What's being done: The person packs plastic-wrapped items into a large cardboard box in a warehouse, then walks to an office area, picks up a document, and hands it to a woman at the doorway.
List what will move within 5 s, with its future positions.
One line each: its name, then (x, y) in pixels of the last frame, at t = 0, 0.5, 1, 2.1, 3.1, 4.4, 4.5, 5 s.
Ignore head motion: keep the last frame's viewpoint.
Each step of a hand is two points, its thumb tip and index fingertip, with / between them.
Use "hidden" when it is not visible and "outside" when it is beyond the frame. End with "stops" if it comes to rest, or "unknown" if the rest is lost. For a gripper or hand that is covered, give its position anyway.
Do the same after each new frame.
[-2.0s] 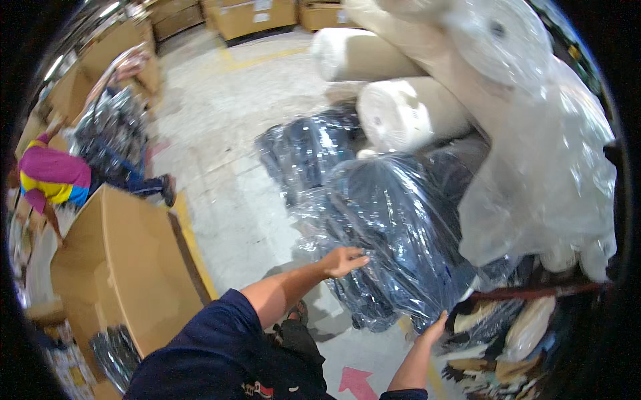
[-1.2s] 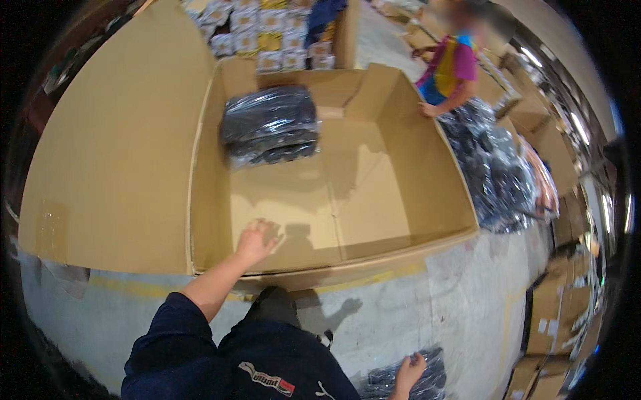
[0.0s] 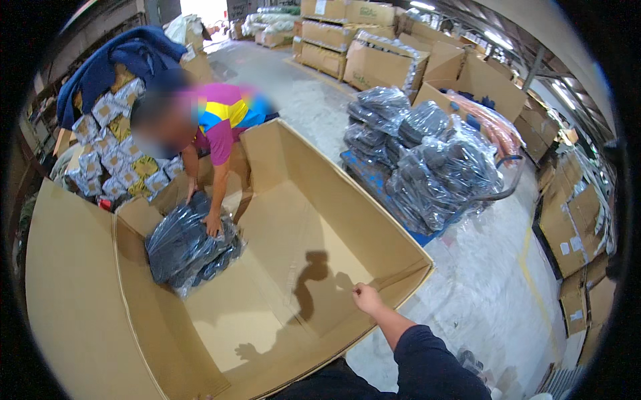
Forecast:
left hand: (209, 397)/(198, 395) (253, 387)/(250, 385) (282, 399)/(256, 383) (379, 326)/(363, 320) (268, 153)/(265, 140) (390, 312)/(373, 311) (394, 310)/(376, 311) (375, 258)/(342, 260)
right hand: (354, 292)/(354, 289) (421, 361)/(424, 358) (425, 356)/(426, 351) (463, 323)/(460, 323) (507, 356)/(501, 357) (503, 306)/(499, 309) (498, 311)/(496, 315) (479, 277)/(479, 278)

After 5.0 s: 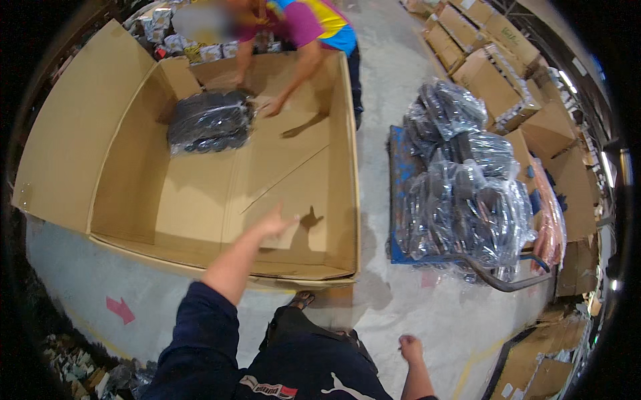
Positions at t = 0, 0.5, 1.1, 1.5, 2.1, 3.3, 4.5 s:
small knotted clear bag of dark insoles: (491, 210) (491, 210) (491, 210) (491, 210) (476, 225) (352, 213) (321, 248)
left hand: (300, 220)/(277, 199) (372, 246)/(368, 241) (379, 288)/(369, 284) (362, 263)/(355, 260) (486, 188)/(472, 171) (332, 225)/(318, 223) (272, 243)/(266, 246)
right hand: (401, 339)/(401, 340) (461, 293)/(467, 283) (468, 283)/(466, 272) (474, 285)/(473, 283) (496, 261)/(484, 273) (429, 193)/(434, 168) (360, 215)/(358, 213)

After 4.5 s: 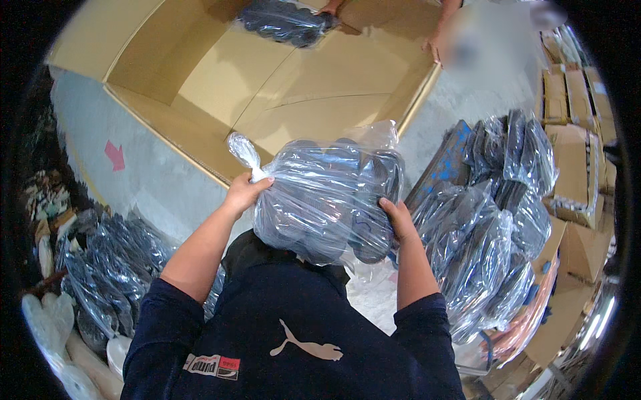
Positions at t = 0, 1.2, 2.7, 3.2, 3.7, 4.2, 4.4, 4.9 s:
small knotted clear bag of dark insoles: (325, 200) (189, 99) stops
crinkled clear bag of dark insoles: (471, 260) hidden (456, 264) (445, 247) (325, 162) (229, 138) (228, 123) (228, 123)
left hand: (271, 181)/(264, 179) (198, 114)/(195, 115) (493, 230)/(485, 221) (454, 233)/(447, 237) (235, 106)/(238, 111) (182, 123)/(181, 124) (239, 150)/(235, 148) (286, 210)/(279, 205)
right hand: (382, 200)/(381, 193) (223, 173)/(233, 167) (449, 323)/(438, 306) (483, 275)/(469, 277) (416, 178)/(401, 183) (219, 203)/(224, 190) (241, 213)/(246, 202) (398, 256)/(397, 245)

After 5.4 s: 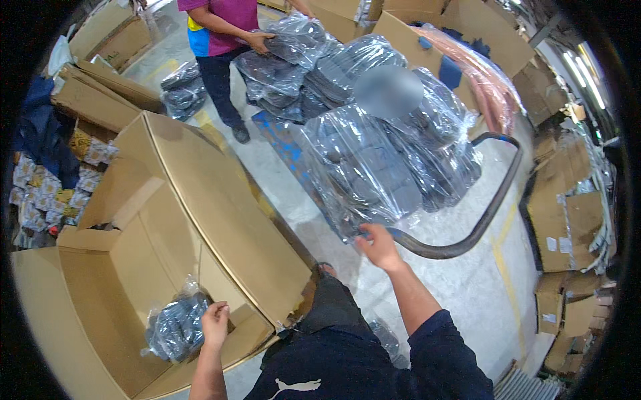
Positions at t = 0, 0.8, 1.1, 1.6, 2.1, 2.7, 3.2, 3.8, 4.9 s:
long clear bag of dark insoles: (359, 165) (360, 170) (359, 176) (329, 185) (231, 302) (172, 343) (131, 340) (160, 332) (178, 338)
left hand: (227, 309)/(226, 305) (336, 124)/(315, 111) (338, 135)/(324, 136) (277, 217)/(264, 225) (226, 361)/(213, 348) (156, 373)/(151, 359) (115, 347)/(122, 349) (173, 346)/(160, 340) (73, 306)/(62, 288)
right hand: (359, 242)/(362, 229) (411, 224)/(400, 235) (411, 224)/(396, 230) (387, 168)/(390, 160) (320, 212)/(329, 166) (214, 307)/(231, 266) (137, 318)/(141, 303) (190, 350)/(189, 342) unknown

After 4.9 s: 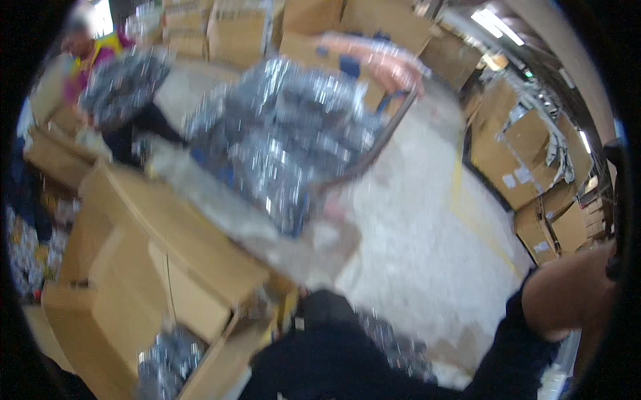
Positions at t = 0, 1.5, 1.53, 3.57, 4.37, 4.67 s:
left hand: (57, 265)/(50, 254) (393, 86)/(378, 94) (393, 86)/(378, 92) (191, 73)/(189, 82) (150, 81)/(148, 86) (127, 60)/(125, 63)
right hand: (548, 354)/(584, 284) (415, 142)/(417, 145) (412, 133)/(413, 135) (225, 53)/(226, 55) (166, 44)/(166, 45) (161, 51)/(162, 52)

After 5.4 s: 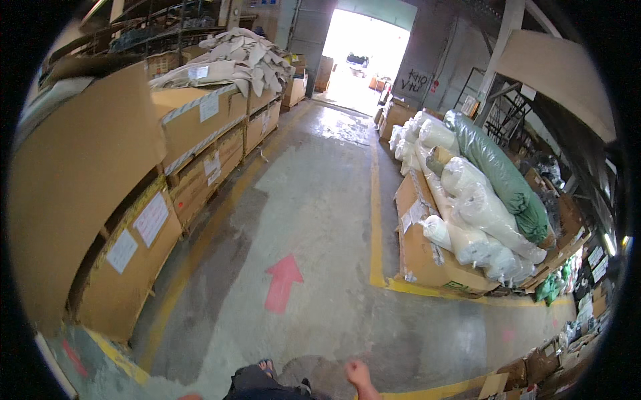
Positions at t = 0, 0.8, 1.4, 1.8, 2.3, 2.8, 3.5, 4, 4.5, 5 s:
left hand: (212, 398)/(202, 395) (275, 219)/(265, 222) (330, 122)/(325, 124) (320, 125)/(314, 127) (342, 97)/(338, 97) (341, 97)/(337, 99) (342, 93)/(340, 94) (352, 76)/(351, 76) (349, 84)/(348, 86) (347, 82)/(346, 83)
right hand: (347, 368)/(350, 370) (365, 154)/(365, 156) (365, 150)/(366, 152) (367, 112)/(367, 114) (367, 116)/(368, 118) (363, 102)/(365, 104) (365, 96)/(366, 98) (361, 90)/(361, 92) (364, 82)/(364, 83) (363, 85)/(363, 86)

